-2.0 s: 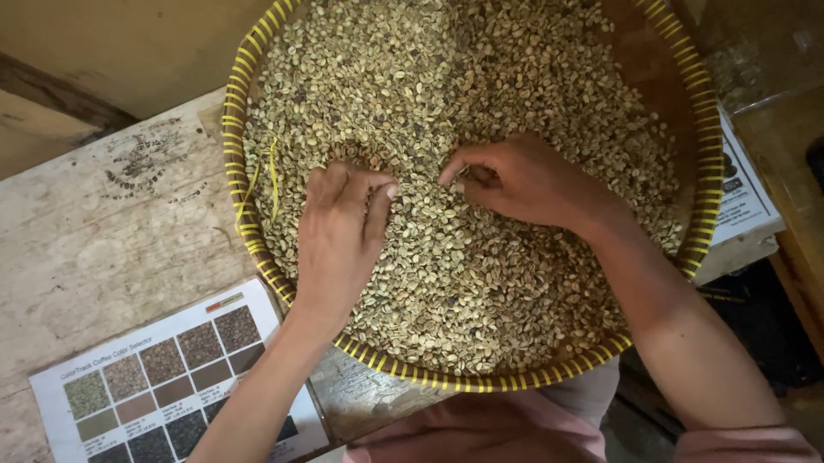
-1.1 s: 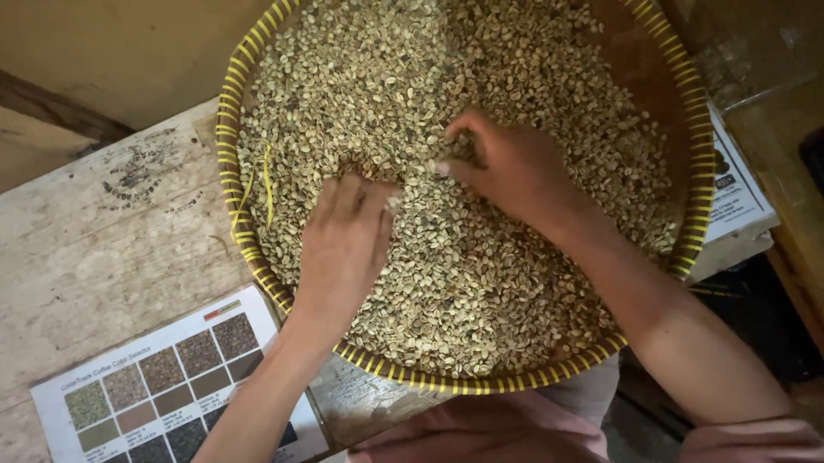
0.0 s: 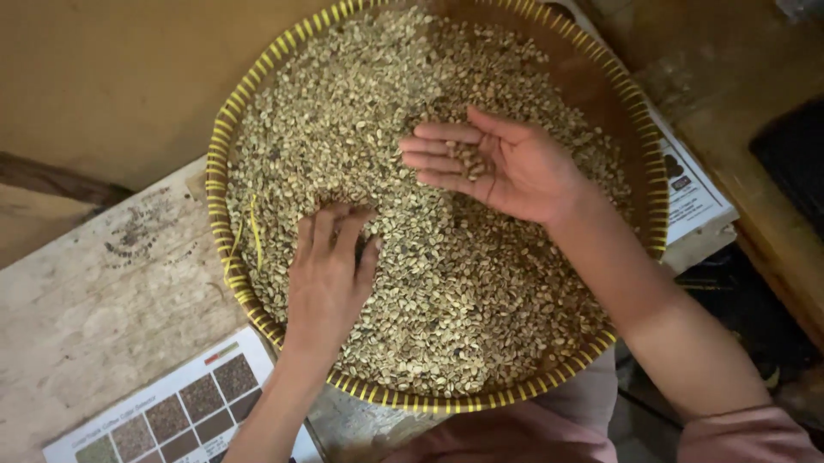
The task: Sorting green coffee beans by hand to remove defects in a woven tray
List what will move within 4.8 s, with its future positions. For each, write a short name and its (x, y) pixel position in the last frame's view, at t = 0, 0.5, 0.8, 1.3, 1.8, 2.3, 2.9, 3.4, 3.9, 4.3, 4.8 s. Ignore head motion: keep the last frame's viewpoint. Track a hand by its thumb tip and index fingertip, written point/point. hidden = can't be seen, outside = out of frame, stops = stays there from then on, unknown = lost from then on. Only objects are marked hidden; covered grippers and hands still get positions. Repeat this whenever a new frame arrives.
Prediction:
handful of defective coffee beans: (466, 159) (510, 128) (600, 103) outside outside hidden hidden hidden hidden hidden hidden
pile of green coffee beans: (418, 206) (418, 206) (418, 206) (418, 206) (418, 206) (418, 206) (418, 206) (418, 206) (429, 217) (432, 215) (436, 217)
left hand: (375, 245)/(371, 218) (377, 236)/(372, 210) (386, 239)/(383, 208) (392, 250)/(392, 224) (394, 249)/(391, 220) (395, 254)/(389, 227) (396, 255)/(390, 225) (390, 254)/(383, 218) (383, 249)/(362, 198) (370, 254)/(384, 227) (348, 252)/(344, 209)
right hand: (468, 107)/(414, 128) (495, 78)/(476, 85) (603, 19)/(621, 66) outside outside outside outside (545, 235)/(586, 153) (445, 245)/(433, 189) (398, 86)/(382, 63) (368, 153)/(373, 193)

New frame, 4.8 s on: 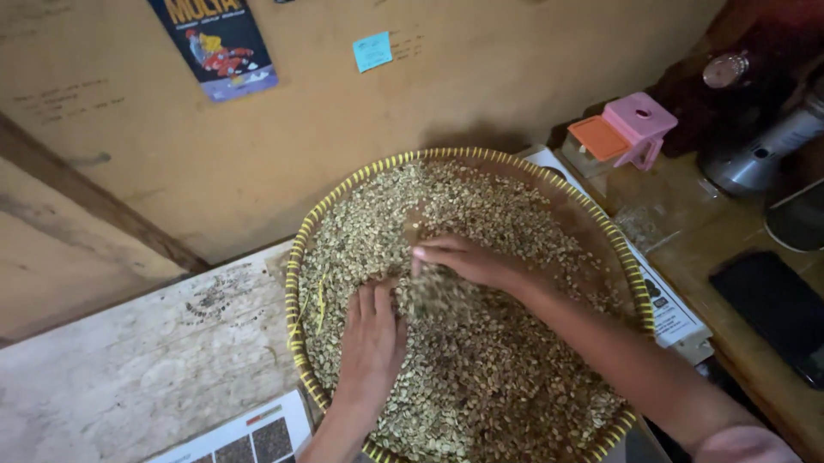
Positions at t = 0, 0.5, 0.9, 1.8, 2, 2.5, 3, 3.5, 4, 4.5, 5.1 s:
left hand: (392, 324)/(397, 288) (394, 319)/(390, 282) (375, 283)/(377, 265) (437, 257)/(467, 280) (421, 259)/(462, 287) (418, 286)/(418, 293) (432, 321)/(435, 303) (436, 306)/(426, 304) (455, 332)/(449, 328) (462, 338)/(459, 335) (460, 344)/(459, 340)
right hand: (419, 250)/(417, 280) (450, 288)/(437, 277) (475, 292)/(459, 293) (514, 244)/(492, 245) (507, 253)/(490, 250) (441, 376)/(419, 327) (469, 324)/(462, 314) (472, 303)/(461, 295) (479, 308)/(472, 300) (480, 311)/(474, 304) (485, 338)/(480, 332)

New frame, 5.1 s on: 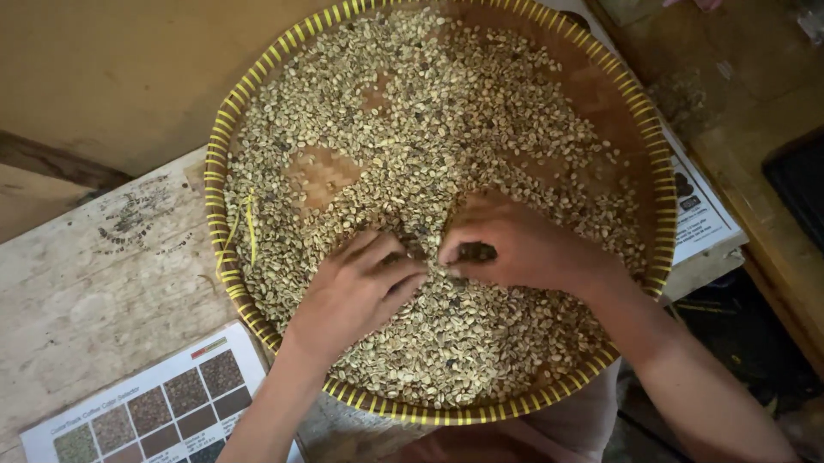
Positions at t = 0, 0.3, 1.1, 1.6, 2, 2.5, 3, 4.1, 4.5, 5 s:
pile of green coffee beans: (427, 212) (427, 212) (426, 210) (424, 211) (421, 213) (421, 215) (421, 216) (409, 217) stops
left hand: (421, 278)/(421, 273) (417, 267)/(417, 262) (383, 243)/(391, 238) (364, 238)/(383, 227) (369, 239)/(389, 232) (381, 251)/(395, 242) (388, 278)/(395, 297) (336, 235)/(364, 260) (369, 259)/(369, 291) (361, 250)/(370, 283)
right hand: (452, 271)/(446, 263) (448, 296)/(441, 287) (454, 318)/(444, 340) (437, 254)/(398, 247) (437, 310)/(423, 333) (441, 286)/(419, 297) (452, 274)/(438, 296) (434, 264)/(415, 255) (424, 269)/(405, 251) (410, 327)/(395, 323)

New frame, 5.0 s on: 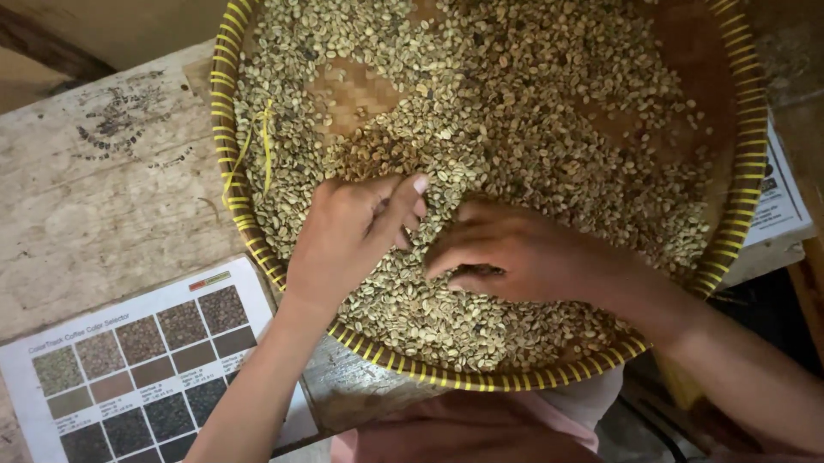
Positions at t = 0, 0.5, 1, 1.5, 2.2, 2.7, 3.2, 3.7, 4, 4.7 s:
left hand: (418, 188)/(419, 229) (436, 202)/(433, 220) (445, 226)/(444, 223) (444, 225)/(447, 219) (447, 242)/(470, 238) (393, 162)/(427, 137) (422, 213)/(427, 201) (407, 192)/(425, 176) (393, 181)/(414, 168) (408, 185)/(424, 178)
right hand: (450, 284)/(435, 277) (483, 211)/(466, 207) (473, 282)/(459, 271) (473, 280)/(454, 266) (549, 145)/(518, 185) (481, 196)/(456, 242) (511, 163)/(483, 176) (488, 207)/(473, 202) (436, 242)/(424, 234) (472, 213)/(459, 213)

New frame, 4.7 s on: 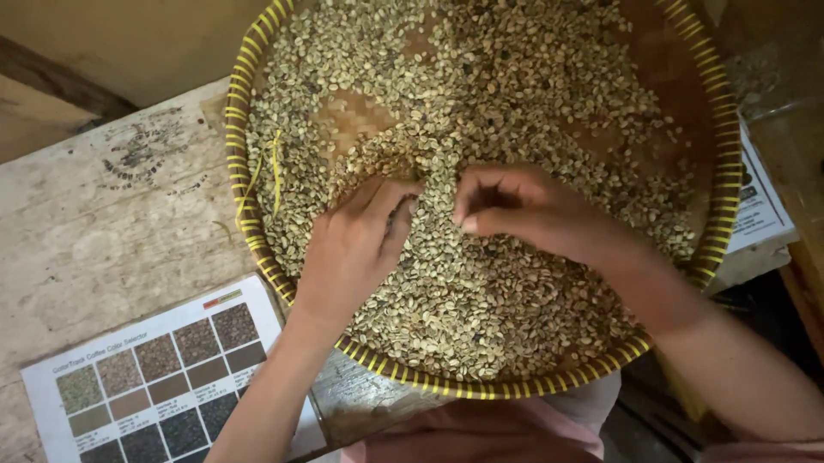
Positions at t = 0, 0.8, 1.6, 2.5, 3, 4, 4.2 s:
pile of green coffee beans: (463, 175) (463, 175) (463, 175) (476, 175) (485, 163) (479, 170) (479, 170)
left hand: (406, 202)/(421, 195) (430, 212)/(434, 201) (426, 225)/(453, 218) (457, 199)/(483, 209) (500, 199)/(495, 243) (461, 206)/(493, 191) (462, 203)/(486, 188)
right hand: (466, 226)/(453, 226) (488, 197)/(464, 208) (503, 185)/(488, 201) (527, 177)/(514, 206) (509, 155)/(482, 186) (539, 168)/(510, 169) (534, 177)/(504, 186)

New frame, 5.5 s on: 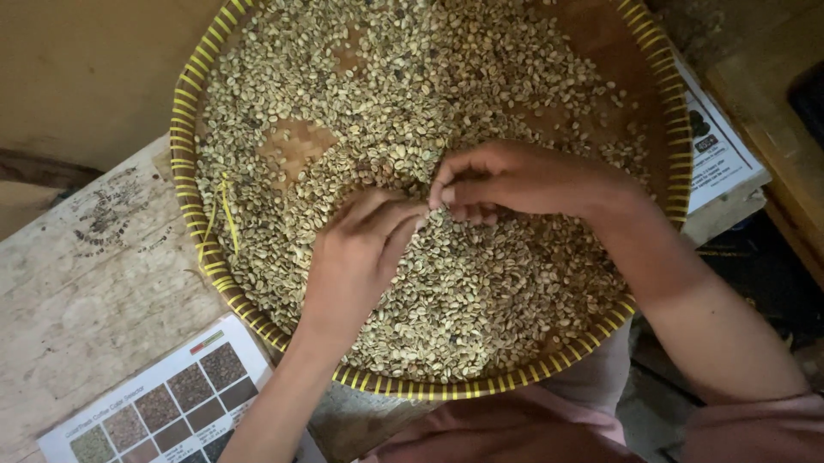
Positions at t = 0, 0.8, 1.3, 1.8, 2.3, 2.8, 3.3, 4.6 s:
left hand: (416, 219)/(430, 208) (415, 224)/(425, 207) (396, 207)/(410, 195) (374, 206)/(386, 183) (349, 199)/(371, 176) (376, 205)/(391, 187) (389, 206)/(402, 192) (346, 184)/(371, 191)
right hand: (444, 195)/(435, 212) (445, 172)/(434, 182) (434, 270)/(457, 300) (438, 130)/(406, 130) (444, 161)/(440, 158) (458, 224)/(453, 222) (459, 227)/(449, 228) (474, 113)/(455, 110)

